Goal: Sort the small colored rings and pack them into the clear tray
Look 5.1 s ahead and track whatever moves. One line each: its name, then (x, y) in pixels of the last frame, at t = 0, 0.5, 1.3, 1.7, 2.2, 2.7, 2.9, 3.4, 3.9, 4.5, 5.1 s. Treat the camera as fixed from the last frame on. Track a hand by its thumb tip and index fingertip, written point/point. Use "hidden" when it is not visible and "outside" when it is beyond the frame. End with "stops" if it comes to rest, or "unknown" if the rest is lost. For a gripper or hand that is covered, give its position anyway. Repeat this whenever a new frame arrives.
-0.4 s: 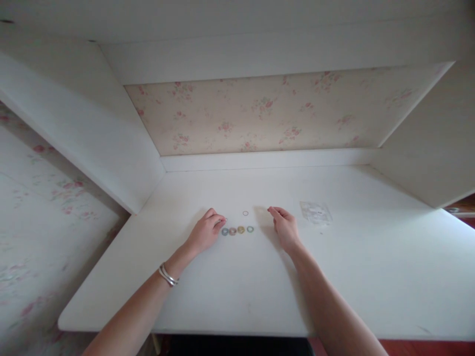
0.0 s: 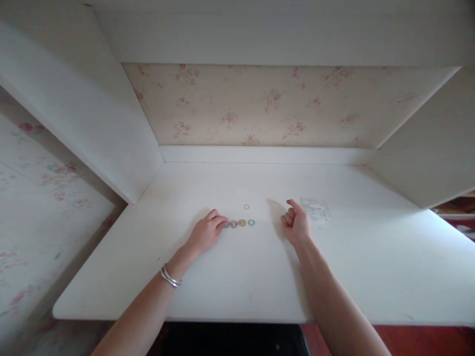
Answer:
thin silver ring: (246, 207) (246, 207) (245, 206) (226, 224) stops
clear compartment tray: (315, 209) (315, 209) (315, 209) (315, 209) (315, 209) (315, 209) (315, 209) (315, 209) (315, 209) (291, 205) (221, 215)
clear plastic lid: (315, 208) (315, 208) (315, 208) (315, 208) (315, 208) (315, 208) (315, 208) (315, 208) (305, 206) (292, 204) (223, 213)
left hand: (226, 222)/(229, 223) (224, 224)/(228, 225) (218, 215)/(220, 216) (217, 215)/(219, 216) (217, 215)/(220, 217) (219, 216)/(221, 218) (220, 215)/(221, 218) (220, 216)/(221, 218) (220, 217)/(221, 218) (219, 217)/(221, 215) (229, 230)/(219, 201)
right hand: (291, 201)/(289, 204) (270, 204)/(268, 206) (246, 208)/(245, 211) (228, 223)/(227, 226) (259, 202)/(256, 204) (279, 206)/(274, 211) (270, 209)/(267, 214) (268, 211)/(266, 215) (297, 205)/(296, 196) (281, 206)/(287, 199) (227, 223)/(226, 209)

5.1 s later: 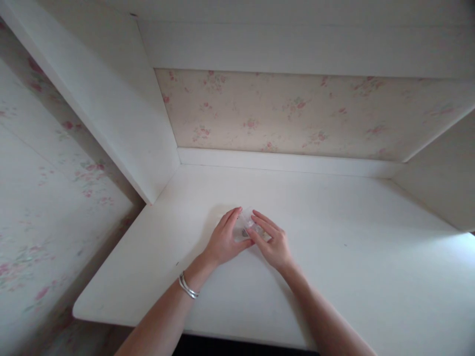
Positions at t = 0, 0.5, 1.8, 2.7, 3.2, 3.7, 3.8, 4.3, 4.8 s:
clear compartment tray: (244, 223) (245, 226) (235, 216) (249, 209) (251, 211) (253, 212) stops
clear plastic lid: (246, 222) (248, 224) (299, 208) (293, 217) stops
left hand: (253, 240)/(243, 208) (252, 239)/(245, 211) (243, 223)/(228, 200) (251, 219)/(244, 199) (248, 222)/(246, 204) (250, 218)/(250, 210) (248, 216)/(250, 211) (246, 216)/(249, 216) (249, 232)/(250, 231)
right hand: (251, 232)/(250, 217) (255, 234)/(253, 220) (307, 209)/(298, 213) (305, 220)/(301, 223) (307, 220)/(303, 222) (279, 221)/(273, 220) (274, 223)/(268, 223) (254, 232)/(249, 230) (265, 223)/(261, 215)

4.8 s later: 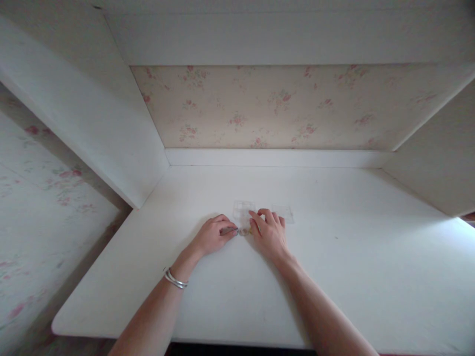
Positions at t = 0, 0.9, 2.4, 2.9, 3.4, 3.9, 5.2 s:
thin silver ring: (237, 230) (237, 231) hidden hidden (239, 225) (252, 212) (243, 209)
left hand: (236, 232)/(238, 230) (235, 232)/(237, 231) (236, 207)/(237, 207) (241, 204)/(243, 203) (239, 210)/(242, 207) (239, 212)/(242, 210) (236, 235)/(237, 235)
right hand: (253, 221)/(249, 213) (255, 222)/(251, 220) (238, 232)/(236, 233) (238, 233)/(236, 235) (244, 227)/(241, 227) (254, 214)/(252, 212) (271, 203)/(267, 205)

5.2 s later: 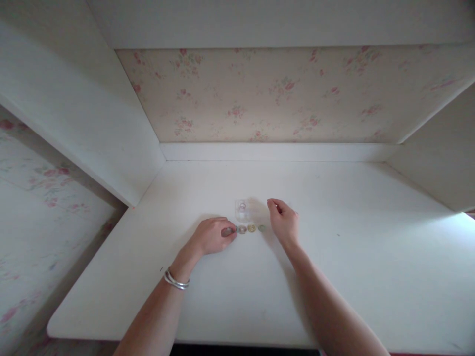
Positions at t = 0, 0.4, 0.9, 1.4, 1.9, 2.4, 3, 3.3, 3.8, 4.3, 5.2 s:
left hand: (235, 233)/(236, 234) (235, 232)/(236, 234) (236, 234)/(237, 235) (235, 230)/(236, 232) (231, 218)/(231, 220) (238, 203)/(238, 205) (232, 215)/(234, 217) (233, 234)/(234, 235) (230, 238)/(233, 238) (230, 235)/(230, 238) (224, 215)/(224, 217)
right hand: (272, 201)/(267, 202) (266, 204)/(261, 206) (261, 207)/(257, 208) (260, 208)/(256, 209) (241, 231)/(241, 234) (238, 236)/(240, 241) (246, 220)/(242, 221) (255, 206)/(251, 205) (253, 202)/(251, 200) (259, 204)/(255, 203) (234, 237)/(235, 240)

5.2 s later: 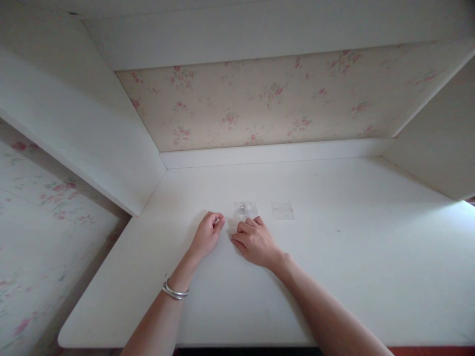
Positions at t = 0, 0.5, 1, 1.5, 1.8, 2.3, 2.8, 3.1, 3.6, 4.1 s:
blue-grey ring: (232, 237) (232, 240) (232, 242) (244, 218) (247, 209) (243, 211) stops
left hand: (224, 218)/(224, 220) (236, 208)/(237, 208) (237, 205)/(238, 206) (229, 219)/(231, 220) (240, 230)/(243, 233) (243, 237)/(247, 235) (243, 233)/(247, 233) (243, 231)/(245, 232) (242, 217)/(244, 216) (236, 215)/(237, 214)
right hand: (235, 239)/(235, 242) (236, 239)/(236, 242) (236, 243)/(237, 246) (248, 220)/(246, 222) (249, 210)/(248, 210) (260, 201)/(257, 202) (261, 204)/(257, 205) (261, 204)/(256, 206) (251, 230)/(247, 233) (247, 234)/(242, 235)

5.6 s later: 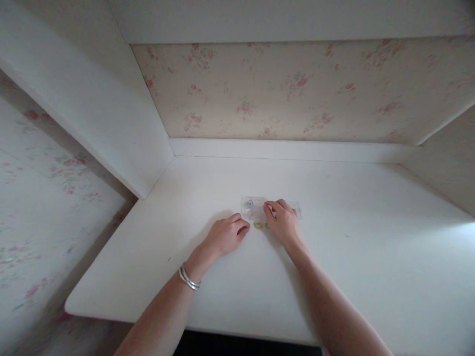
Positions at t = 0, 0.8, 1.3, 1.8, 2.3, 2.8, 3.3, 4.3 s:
pink ring: (248, 226) (247, 227) (245, 228) (244, 227) (245, 226) (252, 212) stops
left hand: (248, 229)/(250, 230) (249, 211)/(252, 210) (240, 214)/(242, 211) (241, 220)/(244, 222) (241, 223)/(243, 224) (247, 231)/(247, 231) (247, 225)/(248, 227) (243, 208)/(246, 209)
right hand: (268, 206)/(264, 205) (253, 227)/(250, 230) (252, 229)/(250, 233) (251, 230)/(249, 233) (254, 222)/(250, 225) (256, 213)/(253, 213) (264, 206)/(261, 207) (246, 237)/(245, 242)

